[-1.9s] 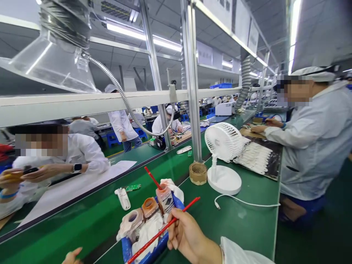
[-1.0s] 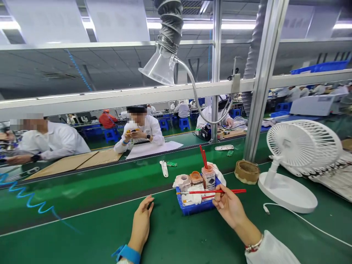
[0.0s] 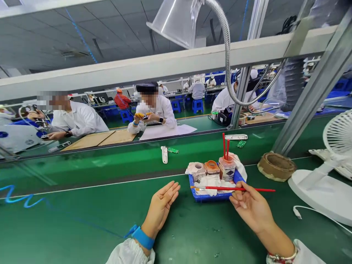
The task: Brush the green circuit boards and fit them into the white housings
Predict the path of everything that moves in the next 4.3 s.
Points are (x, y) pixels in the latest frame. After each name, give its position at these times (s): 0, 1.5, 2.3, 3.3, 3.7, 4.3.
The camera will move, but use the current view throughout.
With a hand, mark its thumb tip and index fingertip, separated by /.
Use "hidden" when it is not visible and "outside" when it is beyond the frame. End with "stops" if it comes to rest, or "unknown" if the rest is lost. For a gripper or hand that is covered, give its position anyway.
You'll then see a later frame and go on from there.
red-handled brush: (233, 189) (240, 188) (239, 187) (242, 184) (236, 185) (244, 183)
white plastic housing: (236, 137) (236, 137) (236, 137) (236, 137) (201, 140) (177, 150)
green circuit board: (241, 144) (241, 144) (241, 144) (241, 144) (241, 144) (185, 145)
left hand: (173, 190)/(174, 182) (172, 198)/(178, 205) (166, 194)/(175, 199) (182, 151)/(181, 153) (197, 141)/(198, 137) (175, 148)/(174, 149)
right hand: (241, 182)/(240, 186) (247, 181)/(247, 185) (248, 181)/(248, 186) (255, 177)/(256, 182) stops

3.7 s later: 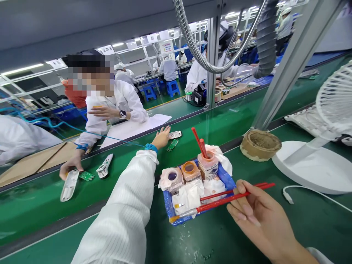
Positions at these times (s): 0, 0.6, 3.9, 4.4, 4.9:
red-handled brush: (223, 202) (233, 201) hidden hidden (202, 194)
white plastic housing: (173, 136) (86, 210) hidden hidden hidden
green circuit board: (172, 145) (139, 162) hidden hidden outside
left hand: (171, 136)/(171, 129) (134, 161)/(135, 160) outside outside outside
right hand: (244, 180)/(245, 193) (249, 186)/(249, 198) unknown

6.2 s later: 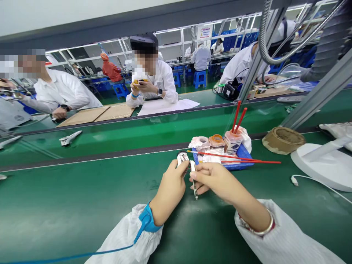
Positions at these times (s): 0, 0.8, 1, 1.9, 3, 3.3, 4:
white plastic housing: (181, 170) (181, 181) (181, 182) (183, 187) (185, 186) (185, 186) (189, 198)
green circuit board: (194, 180) (187, 178) (189, 178) (186, 181) (181, 178) (182, 177) (187, 183)
left hand: (182, 172)/(193, 166) (187, 174)/(192, 167) (186, 175)/(190, 164) (183, 176)/(191, 177) (181, 170)/(174, 159) (181, 169)/(169, 157) (190, 177)/(179, 157)
right hand: (188, 175)/(190, 177) (183, 171)/(191, 173) (185, 166)/(190, 174) (185, 180)/(182, 164) (180, 182)/(184, 169) (179, 181)/(178, 176) (183, 191)/(180, 177)

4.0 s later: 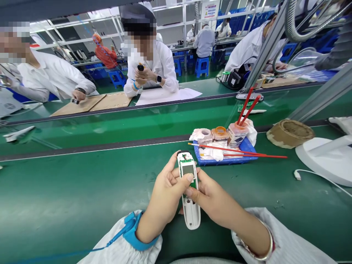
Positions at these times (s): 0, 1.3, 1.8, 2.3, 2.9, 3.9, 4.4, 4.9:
red-handled brush: (238, 151) (225, 155) (247, 155) (274, 156) (259, 142) (282, 150) (278, 148) (275, 146)
white plastic housing: (189, 191) hidden hidden (158, 94) stops
white plastic housing: hidden (234, 111) (228, 114) (174, 118) (166, 137) (165, 116) hidden hidden
green circuit board: hidden (231, 100) (231, 100) (194, 108) (202, 117) (179, 117) hidden hidden
white plastic housing: hidden (243, 88) (243, 88) (243, 88) (243, 88) (243, 88) (203, 94) (195, 97)
green circuit board: hidden (247, 88) (247, 88) (247, 88) (247, 88) (247, 88) (247, 88) (206, 100)
left hand: (191, 172)/(179, 151) (207, 105)/(204, 101) (226, 110)/(224, 114) (181, 116)/(177, 114) (174, 130)/(175, 127) (175, 112)/(173, 111) (203, 99)/(202, 97) (193, 99)/(194, 100)
right hand: (184, 187)/(180, 172) (226, 160)/(216, 160) unknown

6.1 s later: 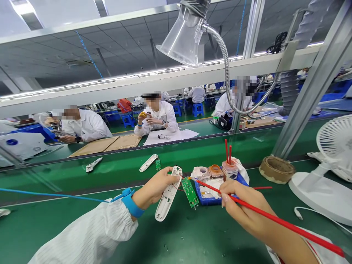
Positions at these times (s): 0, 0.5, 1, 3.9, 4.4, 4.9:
red-handled brush: (261, 213) (258, 205) (227, 183) stops
white plastic housing: (149, 163) (149, 163) (149, 163) (157, 144) hidden hidden
green circuit board: (158, 164) (158, 164) (158, 164) (164, 144) hidden hidden
white plastic housing: (169, 194) (166, 192) (164, 202) hidden hidden (196, 186)
green circuit board: (190, 192) (190, 189) (187, 194) hidden hidden (214, 196)
left hand: (183, 177)/(180, 173) (180, 176)/(178, 173) (173, 189)/(173, 181) (159, 145)/(160, 145) unknown
right hand: (228, 196)/(228, 205) (224, 192)/(224, 201) (225, 179)/(226, 180) unknown

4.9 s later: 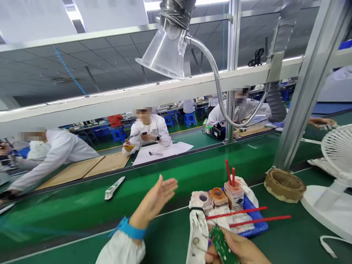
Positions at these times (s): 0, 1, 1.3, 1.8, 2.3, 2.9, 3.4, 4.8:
white plastic housing: (197, 236) (173, 212) (172, 210) (176, 212) (174, 212) (176, 233) (182, 233) (181, 239)
green circuit board: (223, 246) (202, 240) (197, 233) (197, 229) (187, 223) (182, 227) (185, 223) (179, 224)
left hand: (161, 173)/(174, 179) (179, 226)/(188, 205) (172, 224)/(184, 205) (186, 224)/(186, 204) (177, 215)/(183, 199) (176, 220)/(189, 215) (176, 219)/(170, 193) (179, 213)/(172, 195)
right hand: (220, 228)/(209, 236) (194, 238)/(186, 237) (191, 230)/(185, 223) (192, 217)/(192, 217) (181, 222)/(187, 207) (185, 227)/(178, 209) (189, 220)/(181, 201) (175, 230)/(174, 218)

